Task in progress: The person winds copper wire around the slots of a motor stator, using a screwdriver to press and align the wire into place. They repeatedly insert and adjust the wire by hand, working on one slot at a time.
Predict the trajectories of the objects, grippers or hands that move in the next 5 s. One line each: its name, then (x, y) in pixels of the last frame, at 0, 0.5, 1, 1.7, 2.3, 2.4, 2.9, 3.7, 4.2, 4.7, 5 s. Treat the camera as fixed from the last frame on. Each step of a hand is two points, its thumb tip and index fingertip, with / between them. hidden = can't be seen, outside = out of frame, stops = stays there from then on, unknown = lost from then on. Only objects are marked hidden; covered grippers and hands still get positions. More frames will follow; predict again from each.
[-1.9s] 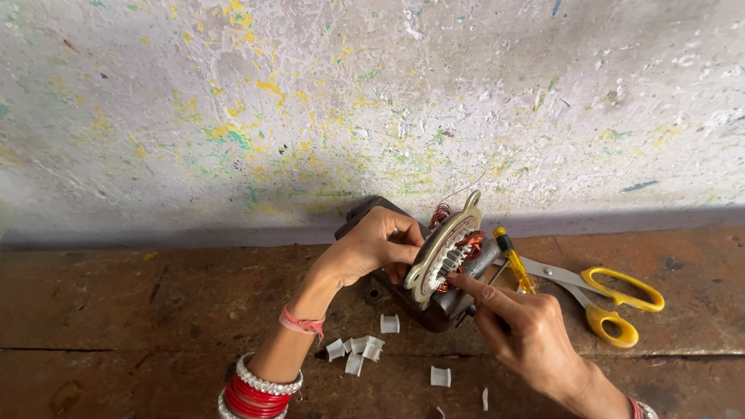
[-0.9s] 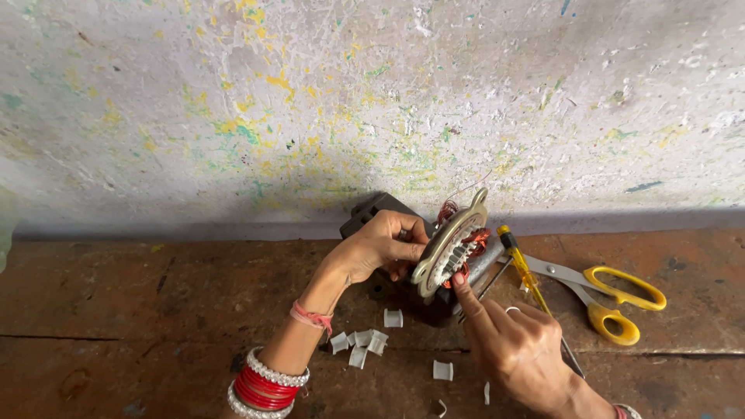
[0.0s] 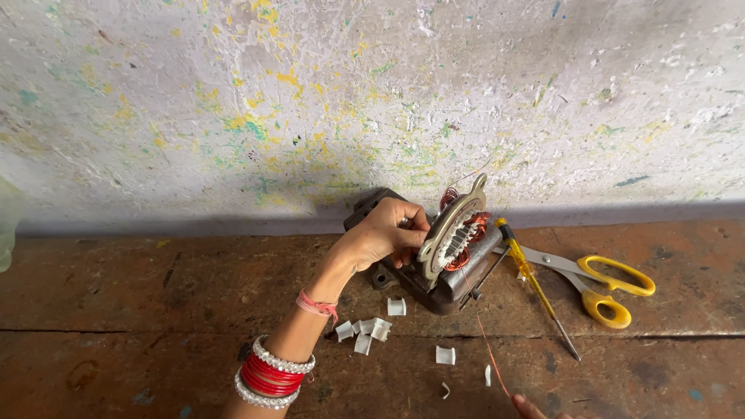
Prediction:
loose strand of copper wire: (488, 347) (493, 287) (499, 231) (588, 332) (446, 297) (460, 305) (454, 273) (458, 268) (556, 344) (547, 363) (546, 385)
left hand: (428, 239)/(424, 241) (430, 238)/(425, 239) (428, 239)/(424, 239) (431, 239)/(431, 235) (432, 241)/(430, 238) (432, 242)/(431, 237) (432, 241)/(431, 238) (431, 242)/(434, 232) (428, 246)/(443, 233) (434, 249)/(444, 240) (441, 244)/(445, 239)
right hand: (515, 406)/(502, 384) (536, 300)/(507, 290) (518, 244)/(509, 233) (488, 268)/(462, 262) (461, 299)/(443, 280) (458, 299)/(446, 280) (470, 275)/(460, 268) (472, 270)/(459, 263) (464, 261)/(453, 247) (461, 256)/(457, 245) (460, 253)/(457, 244)

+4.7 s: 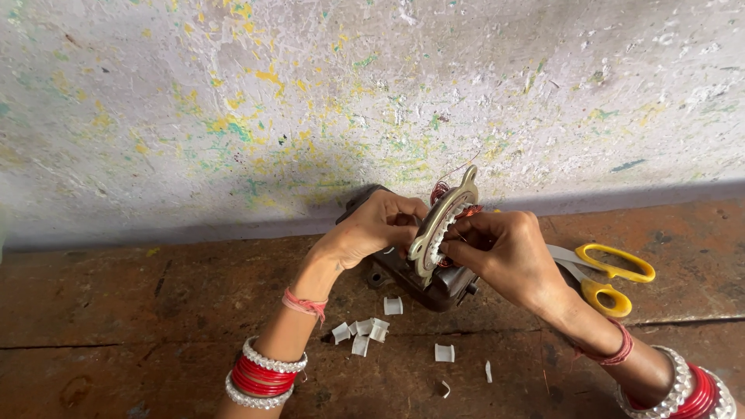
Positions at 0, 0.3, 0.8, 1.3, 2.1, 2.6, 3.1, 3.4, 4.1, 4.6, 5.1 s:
loose strand of copper wire: (542, 355) (543, 377) (517, 376) (516, 373) (519, 373) (522, 367) (464, 250) (461, 252) (456, 258) (459, 256) (444, 261)
left hand: (425, 244)/(434, 234) (430, 239)/(435, 234) (429, 241)/(430, 237) (430, 230)/(449, 228) (430, 239)/(420, 243) (423, 243)/(416, 240) (418, 239)/(424, 233) stops
right hand: (451, 249)/(447, 239) (451, 247)/(447, 238) (456, 272)/(455, 255) (453, 277)/(449, 263) (452, 279)/(446, 267) (460, 272)/(450, 263) (483, 256)/(472, 247) (484, 261)/(470, 252) (476, 268)/(465, 258) (481, 265)/(468, 256) (463, 273)/(449, 266)

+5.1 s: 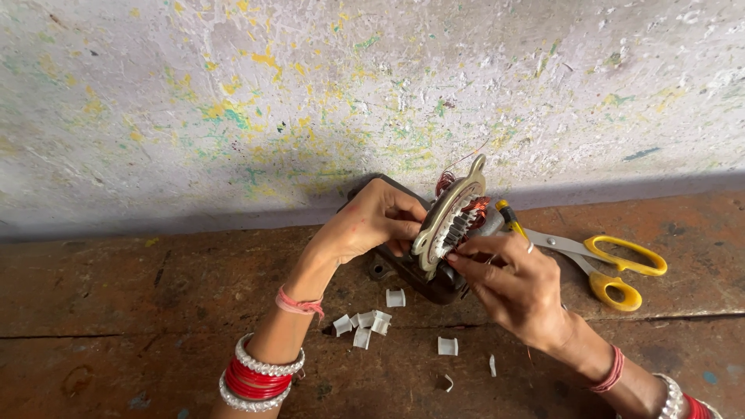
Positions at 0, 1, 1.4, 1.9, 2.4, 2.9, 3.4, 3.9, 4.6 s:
loose strand of copper wire: (448, 256) (444, 258) (448, 255) (520, 350) (520, 348) (451, 252) (461, 247) (470, 295) (451, 301)
left hand: (424, 232)/(431, 229) (422, 230)/(428, 221) (413, 263)/(422, 240) (457, 258)/(426, 249) (450, 255)/(422, 251) (447, 260)/(422, 259) (448, 261)/(423, 256) (448, 258)/(418, 256) (452, 260)/(417, 259)
right hand: (468, 268)/(453, 261) (478, 266)/(450, 256) (479, 271)/(451, 257) (486, 260)/(477, 240) (484, 263)/(468, 244) (473, 282)/(448, 241) (480, 286)/(468, 248) (504, 364)/(490, 332) (462, 370)/(450, 348)

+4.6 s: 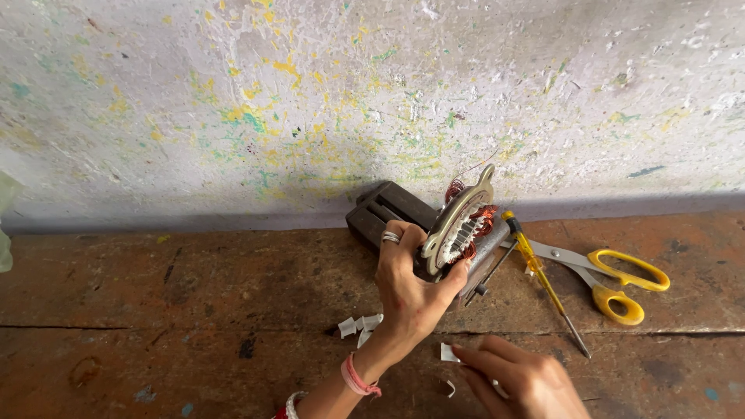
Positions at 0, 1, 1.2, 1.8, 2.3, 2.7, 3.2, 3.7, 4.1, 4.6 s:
loose strand of copper wire: (459, 305) (597, 387) (586, 381) (593, 387) (591, 389) (583, 390) (546, 383) (536, 376) (535, 381) (527, 378)
left hand: (462, 264)/(429, 262) (467, 265)/(433, 258) (460, 270)/(435, 256) (427, 224)/(429, 220) (442, 234)/(452, 228) (443, 230)/(451, 231) (439, 230)/(443, 232) (436, 220)/(433, 220) (440, 221)/(438, 222) (442, 213)/(446, 217)
right hand: (468, 373)/(457, 351) (476, 233)/(476, 231) (473, 229)/(475, 222) (471, 229)/(476, 227) (472, 231)/(475, 228) (484, 262)/(491, 251) (464, 270)/(474, 250) (466, 271)/(465, 257) stops

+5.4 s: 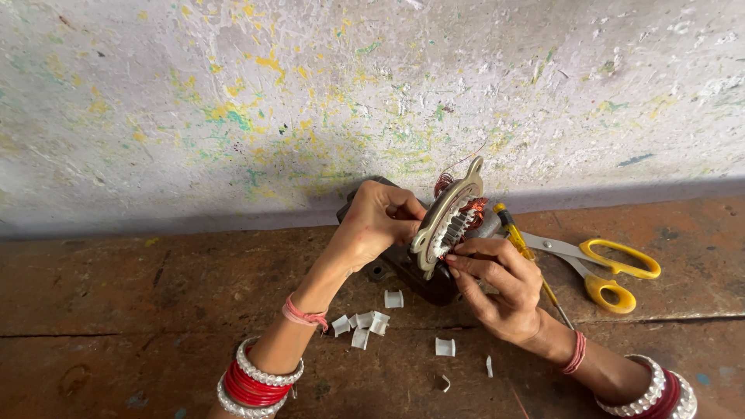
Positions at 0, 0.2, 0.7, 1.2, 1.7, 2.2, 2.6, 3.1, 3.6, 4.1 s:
loose strand of copper wire: (508, 375) (501, 370) (505, 364) (502, 351) (507, 364) (505, 370) (499, 363) (498, 361) (513, 376) (510, 366)
left hand: (428, 230)/(430, 225) (426, 231)/(425, 230) (429, 231)/(435, 230) (434, 234)/(435, 235) (430, 230)/(430, 236) (426, 232)/(427, 232) (427, 225)/(419, 227) (429, 230)/(422, 228) (416, 274)/(423, 241) (453, 253)/(425, 230)
right hand: (455, 267)/(456, 258) (456, 267)/(456, 259) (472, 265)/(458, 257) (483, 265)/(476, 261) (464, 263)/(456, 251) (462, 270)/(450, 258) (465, 266)/(448, 258) (472, 267)/(452, 258) (482, 265)/(458, 259) (482, 267)/(476, 251)

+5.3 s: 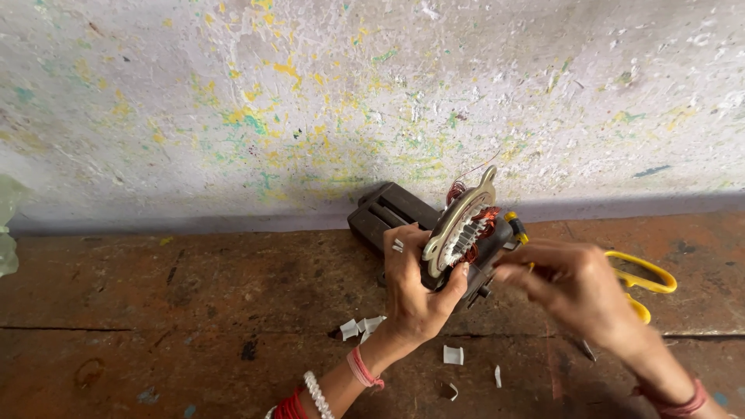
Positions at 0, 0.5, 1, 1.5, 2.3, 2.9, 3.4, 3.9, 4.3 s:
yellow and black screwdriver: (520, 234) (548, 295) (598, 207) (592, 210) (565, 269) (582, 291) (574, 314) (534, 289) (507, 272)
right hand: (508, 273)/(501, 258) (522, 268)/(535, 262) (617, 206)/(590, 200) (597, 204)/(586, 211) (533, 276)/(520, 249) (565, 285)/(529, 253) (547, 304)/(511, 263) (605, 300)/(566, 273) (534, 263)/(518, 248)

